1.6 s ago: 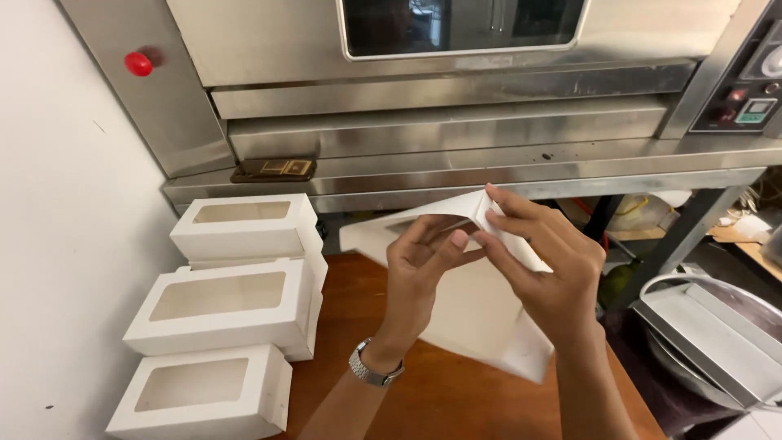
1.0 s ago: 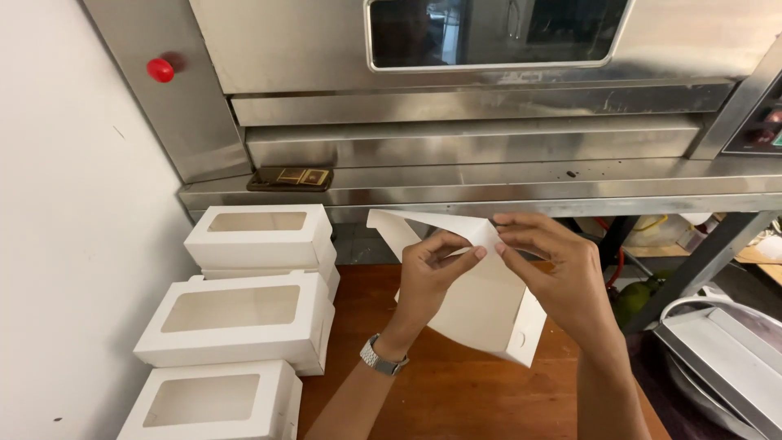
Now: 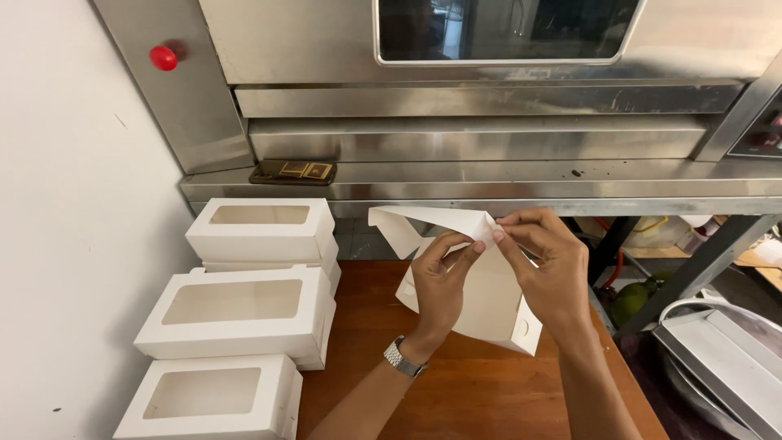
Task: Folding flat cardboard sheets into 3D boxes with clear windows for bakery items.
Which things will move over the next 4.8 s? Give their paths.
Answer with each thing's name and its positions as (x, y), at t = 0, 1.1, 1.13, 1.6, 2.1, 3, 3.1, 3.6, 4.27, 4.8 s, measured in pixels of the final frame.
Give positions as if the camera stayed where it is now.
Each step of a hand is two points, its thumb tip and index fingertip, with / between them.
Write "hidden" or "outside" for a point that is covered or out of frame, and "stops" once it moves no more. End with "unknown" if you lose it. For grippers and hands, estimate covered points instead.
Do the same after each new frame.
white cardboard box with clear window: (470, 276) (463, 278) (462, 278) (464, 278) (460, 278) (454, 276) (454, 277) (455, 275) (457, 278) (453, 282)
left hand: (483, 243)/(481, 241) (481, 240)/(478, 237) (481, 240)/(478, 238) (475, 238)/(475, 238) (474, 238)/(474, 237) (471, 236)/(471, 236) (470, 236)/(471, 236) (471, 238)/(471, 237) (460, 228)/(471, 225) (477, 238)/(475, 231)
right hand: (495, 235)/(495, 228) (489, 232)/(489, 228) (489, 232)/(489, 229) (487, 231)/(489, 229) (487, 231)/(488, 228) (479, 229)/(481, 227) (479, 230)/(481, 228) (480, 230)/(481, 228) (486, 230)/(488, 226) (480, 236)/(484, 235)

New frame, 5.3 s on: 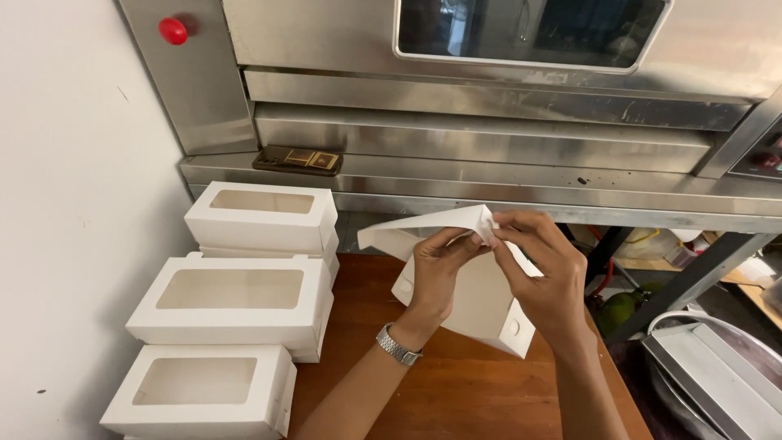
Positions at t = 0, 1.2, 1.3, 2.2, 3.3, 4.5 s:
white cardboard box with clear window: (464, 276) (498, 329) (489, 319) (455, 316) (461, 336) (474, 334)
left hand: (484, 235)/(481, 226) (531, 300)/(521, 294) (502, 295)/(504, 288) (502, 323)/(511, 313) (509, 430)/(499, 431) (512, 434)/(506, 433)
right hand: (491, 239)/(491, 231) (604, 221)/(569, 234) (620, 215)/(585, 225) (476, 349)/(485, 345) (518, 430)/outside (522, 432)/outside

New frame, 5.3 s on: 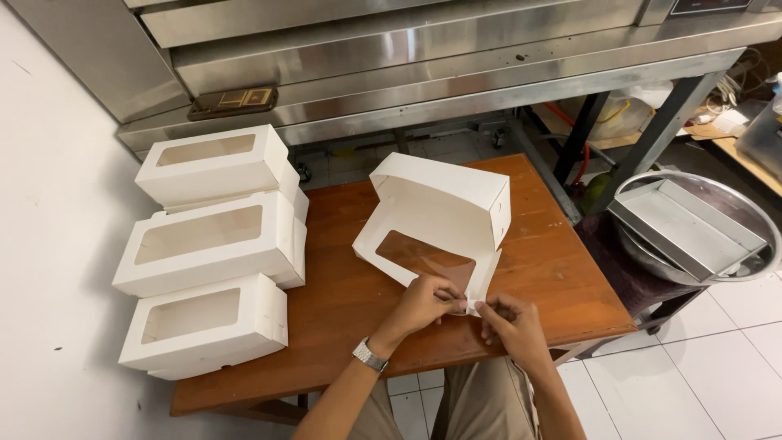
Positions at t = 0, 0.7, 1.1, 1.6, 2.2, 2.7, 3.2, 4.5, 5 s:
white cardboard box with clear window: (434, 230) (439, 232) (444, 229) (448, 226) (439, 229) (434, 229) (415, 206) (414, 237) (435, 223)
left hand: (470, 305)/(467, 302) (475, 309)/(474, 298) (479, 311)/(478, 300) (487, 312)/(471, 329) (363, 293)/(390, 276) (389, 248)/(346, 206) (343, 210)/(340, 201) (346, 225)/(352, 208) (393, 249)/(390, 211)
right hand: (477, 305)/(477, 317) (478, 307)/(473, 321) (476, 307)/(474, 317) (484, 311)/(476, 322) (589, 271)/(571, 275) (484, 285)/(468, 296) (463, 196)/(471, 168) (482, 256)/(467, 211) (487, 173)/(479, 156)

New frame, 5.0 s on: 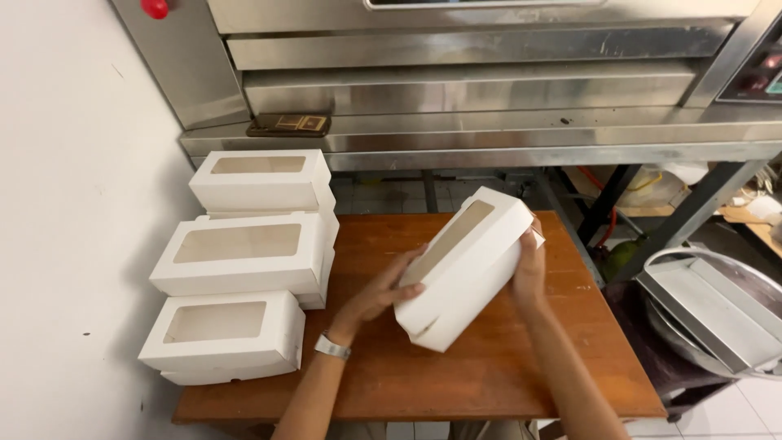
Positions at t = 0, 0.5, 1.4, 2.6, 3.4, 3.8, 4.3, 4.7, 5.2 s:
white cardboard box with clear window: (468, 268) (406, 268) (386, 248) (393, 250) (412, 252) (415, 274) (413, 268) (415, 250) (442, 277)
left hand: (427, 288)/(426, 250) (385, 252)/(411, 244) (363, 242)/(399, 237) (367, 224)/(389, 225) (379, 247)/(417, 253) (386, 255)/(422, 261) (394, 250)/(422, 262) (400, 242)/(378, 221) (428, 293)/(422, 251)
right hand: (526, 227)/(518, 209) (414, 227)/(426, 181) (369, 314)/(369, 309) (409, 245)/(409, 206) (406, 331)/(404, 272) (514, 211)/(505, 206) (448, 244)/(463, 206) (441, 244)/(448, 212) (480, 233)/(508, 196)

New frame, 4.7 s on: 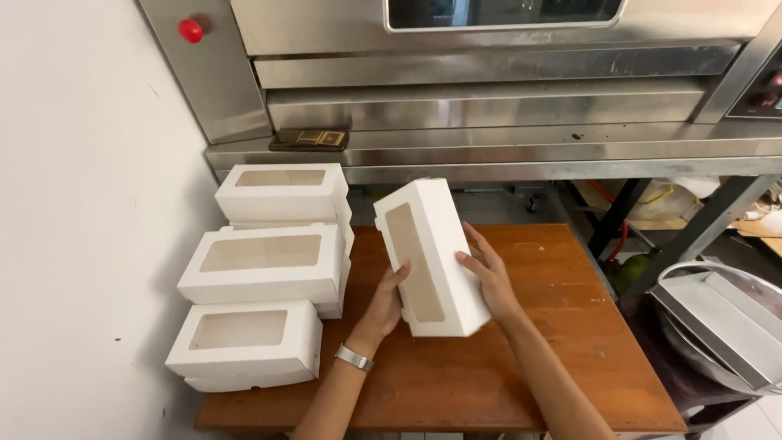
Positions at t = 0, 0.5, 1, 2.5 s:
white cardboard box with clear window: (431, 258) (458, 284) (475, 231) (443, 297)
left hand: (419, 249)/(395, 229) (444, 299)/(437, 259) (420, 274)/(415, 241) (404, 247)/(424, 255)
right hand: (456, 252)/(462, 221) (496, 242)/(523, 206) (537, 229)/(546, 212) (484, 287)/(445, 253)

